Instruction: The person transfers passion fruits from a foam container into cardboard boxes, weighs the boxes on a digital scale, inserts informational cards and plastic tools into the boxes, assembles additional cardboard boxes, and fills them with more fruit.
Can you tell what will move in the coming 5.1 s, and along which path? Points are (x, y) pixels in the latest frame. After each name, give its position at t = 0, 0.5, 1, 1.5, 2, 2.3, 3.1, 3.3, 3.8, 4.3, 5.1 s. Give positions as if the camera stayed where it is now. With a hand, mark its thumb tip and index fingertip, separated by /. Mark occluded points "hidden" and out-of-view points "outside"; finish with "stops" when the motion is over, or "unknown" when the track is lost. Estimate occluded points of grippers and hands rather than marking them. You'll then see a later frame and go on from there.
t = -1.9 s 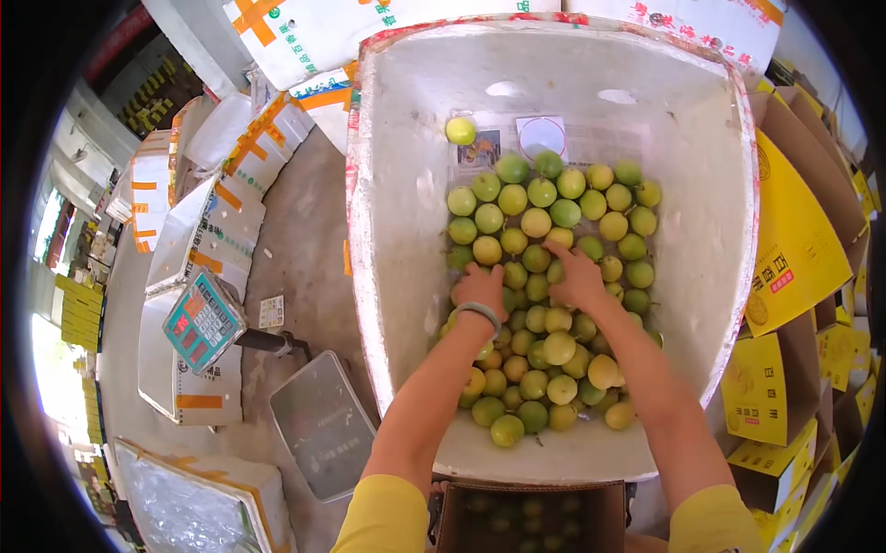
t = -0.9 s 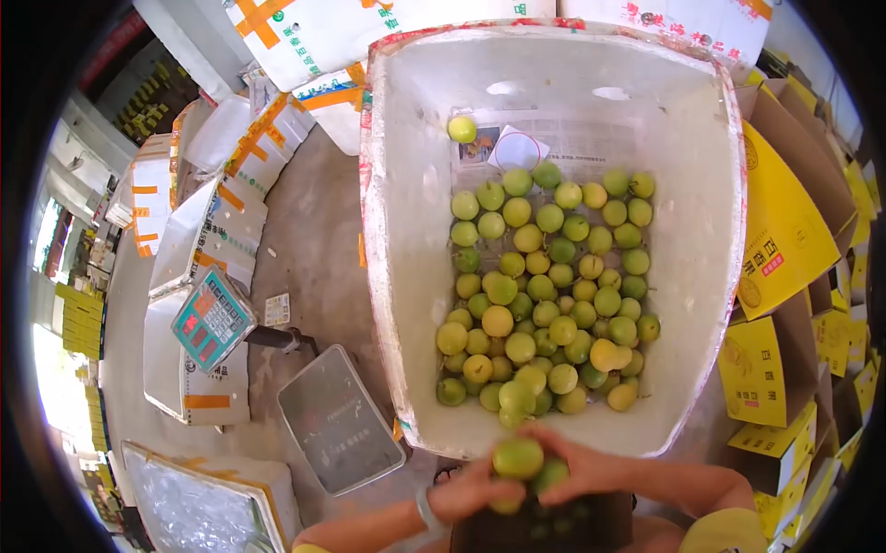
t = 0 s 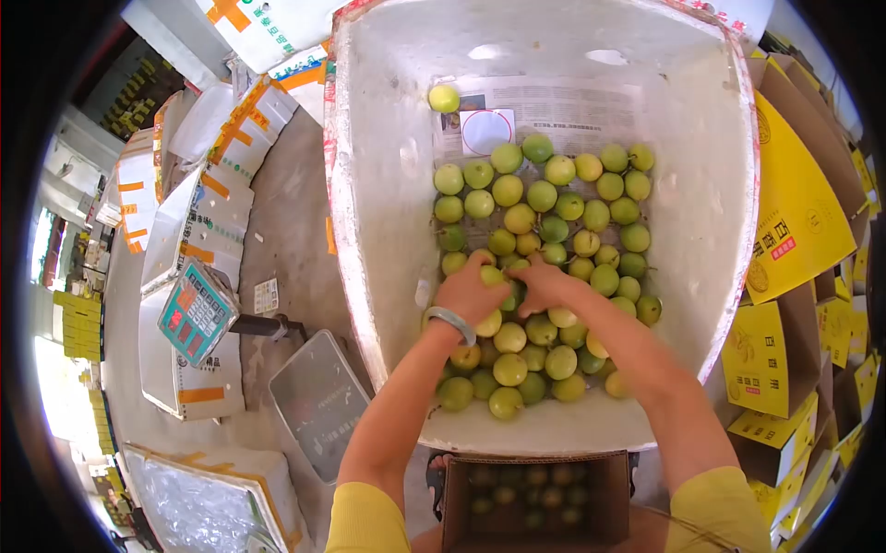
handful of passion fruits: (504, 283) (516, 443) hidden hidden hidden hidden hidden hidden hidden hidden hidden
handful of passion fruits: hidden hidden (558, 355) (558, 366) (509, 522) hidden hidden hidden hidden hidden hidden
handful of passion fruits: hidden hidden hidden hidden hidden hidden hidden hidden (562, 184) (564, 183) (547, 399)
left hand: (503, 288)/(485, 261) (511, 462)/(514, 407) (561, 377)/(570, 331) (557, 386)/(562, 355) (544, 482)/(540, 448) (563, 352)/(581, 304) (556, 348)/(573, 318) (563, 369)/(580, 325) (551, 426)/(544, 386) (554, 150)/(516, 133) (525, 398)/(499, 352)
right hand: (524, 318)/(505, 271) (549, 485)/(519, 441) (590, 336)/(569, 302) (590, 345)/(579, 299) (603, 420)/(604, 371) (587, 369)/(583, 340) (606, 360)/(602, 319) (612, 380)/(613, 336) (612, 367)/(607, 326) (602, 202)/(622, 189) (543, 438)/(561, 369)

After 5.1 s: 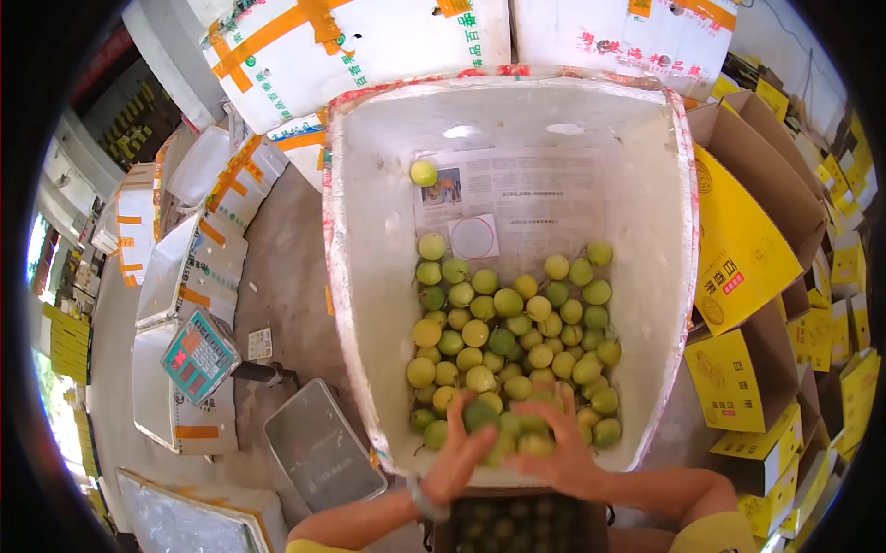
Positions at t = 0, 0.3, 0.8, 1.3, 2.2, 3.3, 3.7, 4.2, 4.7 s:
handful of passion fruits: (509, 431) outside hidden hidden hidden hidden hidden hidden hidden
handful of passion fruits: hidden hidden (525, 301) (495, 309) (473, 318) hidden hidden hidden hidden
green passion fruit: hidden hidden hidden hidden hidden (505, 375) outside hidden hidden
yellow-green passion fruit: hidden hidden hidden hidden hidden hidden (457, 345) (458, 345) (491, 518)
green passion fruit: hidden hidden hidden hidden (483, 438) (483, 438) (483, 438) (478, 437) (534, 504)
left hand: (491, 431)/(471, 396) outside (518, 340)/(521, 293) (509, 357)/(504, 323) (459, 294)/(469, 288) (466, 358)/(472, 326) (460, 363)/(482, 341) (460, 375)/(481, 353) (490, 524)/(483, 481)
right hand: (507, 462)/(519, 407) (523, 550)/(502, 530) (533, 294)/(541, 270) (485, 298)/(469, 273) (478, 345)/(470, 296) (515, 402)/(506, 362) (518, 476)/(494, 441) (484, 461)/(468, 423) (543, 510)/(519, 479)

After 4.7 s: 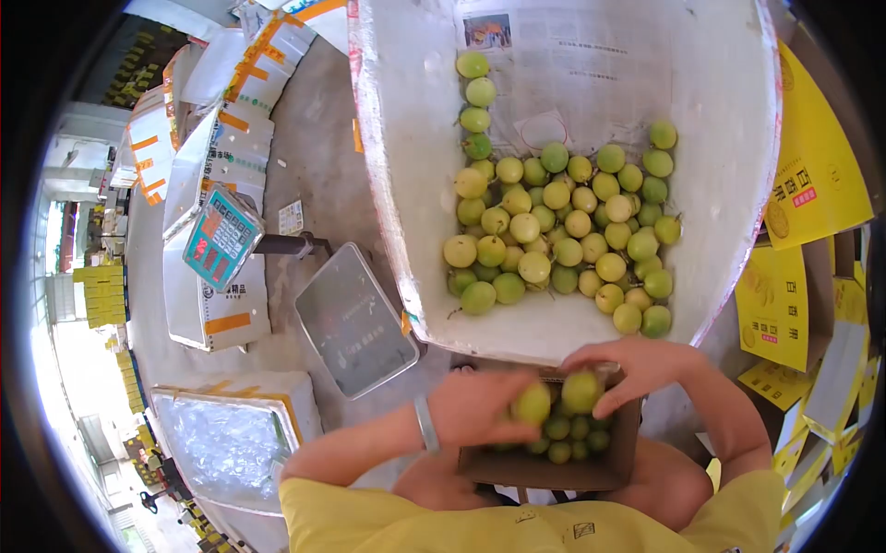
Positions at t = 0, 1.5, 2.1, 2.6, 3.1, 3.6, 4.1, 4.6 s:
yellow cardboard box: (550, 431) (546, 458) (390, 467) (278, 386) (261, 415) (262, 424) (318, 361) (318, 361)
pair of green passion fruits: hidden hidden (630, 192) (571, 154) (614, 163) (304, 396) (431, 462) hidden
left hand: (529, 411)/(526, 356) (518, 499)/(528, 485) (366, 506)/(357, 501) (303, 449)/(289, 436) (255, 446)/(241, 438) (260, 445)/(252, 438) (313, 382)/(295, 353) (268, 379)/(262, 373)
right hand: (589, 401)/(566, 357) (576, 467)/(548, 438) (600, 212)/(611, 169) (561, 179)/(558, 141) (624, 162)/(615, 154) (285, 374)/(289, 374) (423, 456)/(425, 419) unknown

